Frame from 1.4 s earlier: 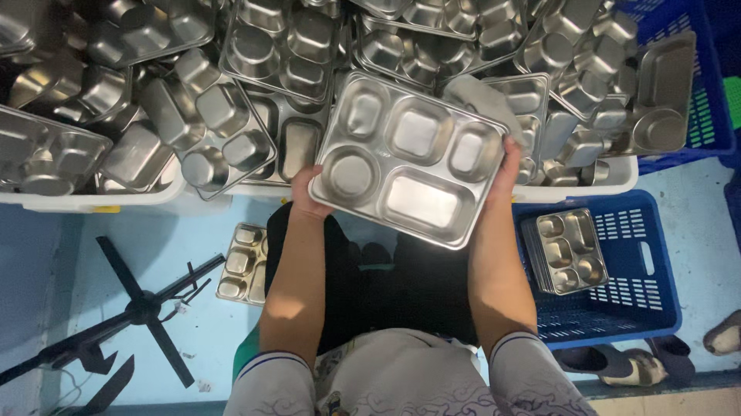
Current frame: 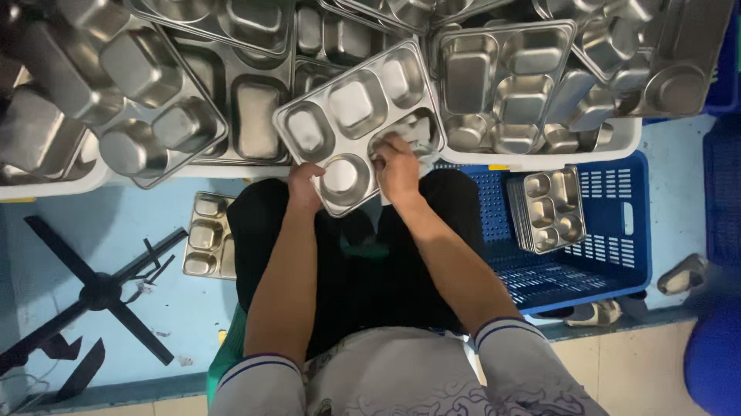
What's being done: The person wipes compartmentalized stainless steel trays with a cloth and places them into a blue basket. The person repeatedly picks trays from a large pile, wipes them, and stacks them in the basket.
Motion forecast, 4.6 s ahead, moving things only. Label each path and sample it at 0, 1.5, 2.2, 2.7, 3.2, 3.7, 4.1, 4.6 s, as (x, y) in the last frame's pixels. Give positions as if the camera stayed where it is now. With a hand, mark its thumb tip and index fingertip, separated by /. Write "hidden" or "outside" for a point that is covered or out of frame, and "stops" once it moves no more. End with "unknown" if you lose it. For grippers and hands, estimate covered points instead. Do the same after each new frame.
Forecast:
grey wiping cloth: (410, 139) (392, 150) (410, 125) (394, 142) (461, 153) (395, 193) (528, 163) (564, 172)
steel compartment tray: (359, 125) (350, 120) (357, 114) (346, 110) (343, 85) (392, 63) (442, 91) (532, 121)
left hand: (319, 167)/(316, 150) (319, 176)/(308, 149) (327, 172)/(316, 155) (302, 169)/(300, 142) (282, 157)/(286, 126) (337, 147)/(345, 118) (382, 117)/(391, 82) (494, 143)/(496, 121)
right hand: (383, 156)/(384, 147) (381, 160)/(378, 153) (395, 144)/(389, 127) (423, 150)/(420, 128) (494, 162)/(481, 141) (409, 169)/(413, 149) (511, 161)/(519, 153) (514, 211)/(520, 187)

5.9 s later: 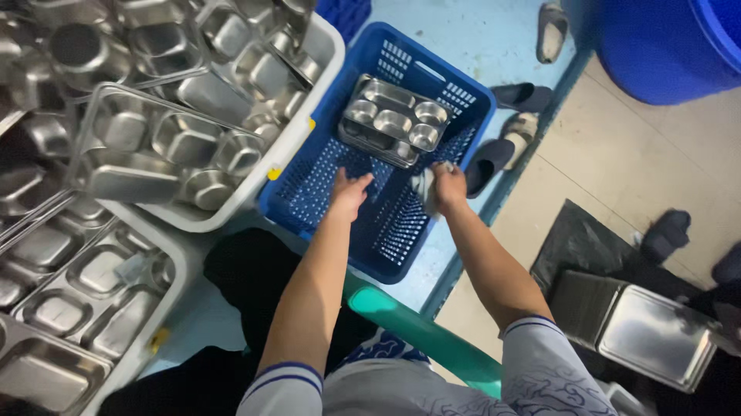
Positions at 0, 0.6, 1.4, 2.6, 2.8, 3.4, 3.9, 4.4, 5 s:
grey wiping cloth: (428, 187) (209, 211) (92, 286) (139, 264) (142, 258) (190, 175) (93, 322) (222, 290) (123, 217)
steel compartment tray: hidden hidden hidden outside outside (152, 250) (156, 249) (149, 267) (157, 267)
left hand: (370, 175)/(349, 163) (170, 211)/(176, 204) (26, 316)/(52, 294) outside outside (80, 359)/(96, 327) (96, 362)/(121, 327) (95, 368)/(116, 337) (103, 355)/(111, 333)
right hand: (433, 158)/(432, 158) (223, 183)/(199, 168) (114, 242)/(101, 234) (142, 237)/(130, 248) (147, 229)/(136, 243) (185, 182)/(192, 178) (110, 357)/(67, 343) (221, 301)/(225, 307) (154, 229)/(133, 207)

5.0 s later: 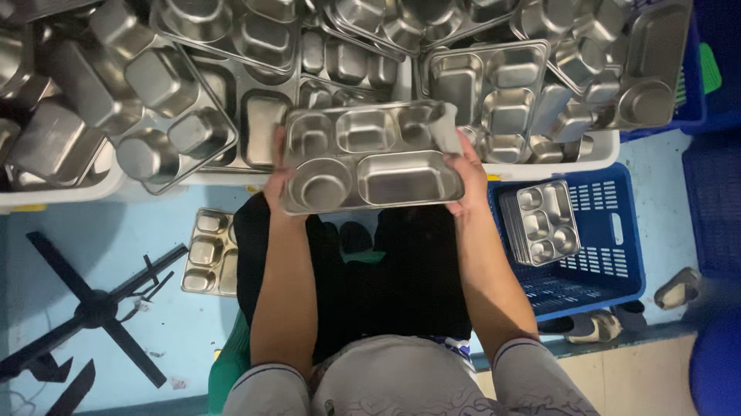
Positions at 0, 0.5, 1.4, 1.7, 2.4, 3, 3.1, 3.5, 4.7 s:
grey wiping cloth: (446, 129) (448, 134) (555, 263) (544, 298) (499, 273) (437, 159) (400, 120) (382, 124) (433, 111)
steel compartment tray: (370, 156) (372, 158) (478, 199) (512, 222) (557, 234) stops
left hand: (285, 157)/(302, 151) (304, 163)/(310, 156) (444, 152)/(447, 133) (502, 212)/(490, 190) (491, 231)/(486, 198) (435, 141)/(439, 129) (397, 125)/(389, 101) (362, 100)/(359, 86) (286, 117)/(302, 100)
right hand: (453, 158)/(452, 130) (449, 157)/(445, 141) (563, 235)/(556, 222) (564, 289)/(548, 280) (515, 277)/(515, 269) (467, 147)/(465, 132) (431, 126)/(439, 116) (396, 122)/(381, 115) (443, 122)/(429, 109)

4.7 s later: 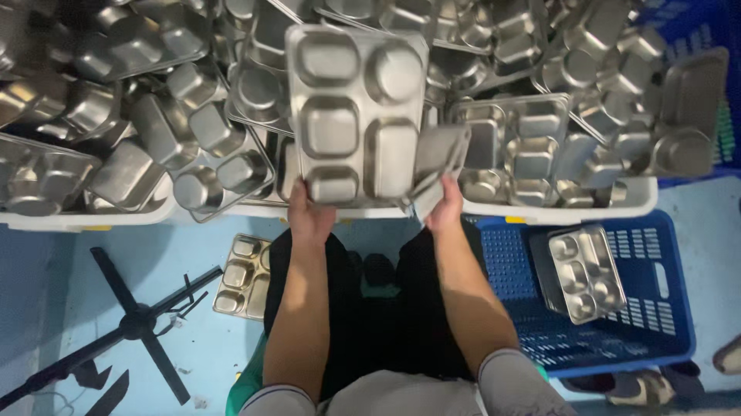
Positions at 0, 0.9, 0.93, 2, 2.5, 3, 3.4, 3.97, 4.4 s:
grey wiping cloth: (438, 165) (407, 251) (408, 252) (462, 284) outside (546, 408) (590, 404) (519, 269) (386, 157)
steel compartment tray: (355, 116) (369, 195) (366, 197) (456, 141) (568, 291) (515, 309) (575, 274) stops
left hand: (295, 182)/(311, 164) (325, 220)/(322, 199) (322, 223)/(319, 200) (417, 237)/(409, 194) (528, 268)/(535, 257) (525, 293)/(525, 282) (545, 302)/(534, 259) (511, 257)/(513, 233) (408, 178)/(398, 168)
right hand: (447, 177)/(434, 162) (431, 231)/(423, 225) (449, 226)/(438, 219) (488, 269)/(506, 245) (654, 415)/(664, 404) (557, 395)/(558, 388) (602, 408)/(609, 402) (546, 268)/(551, 237) (422, 186)/(414, 183)

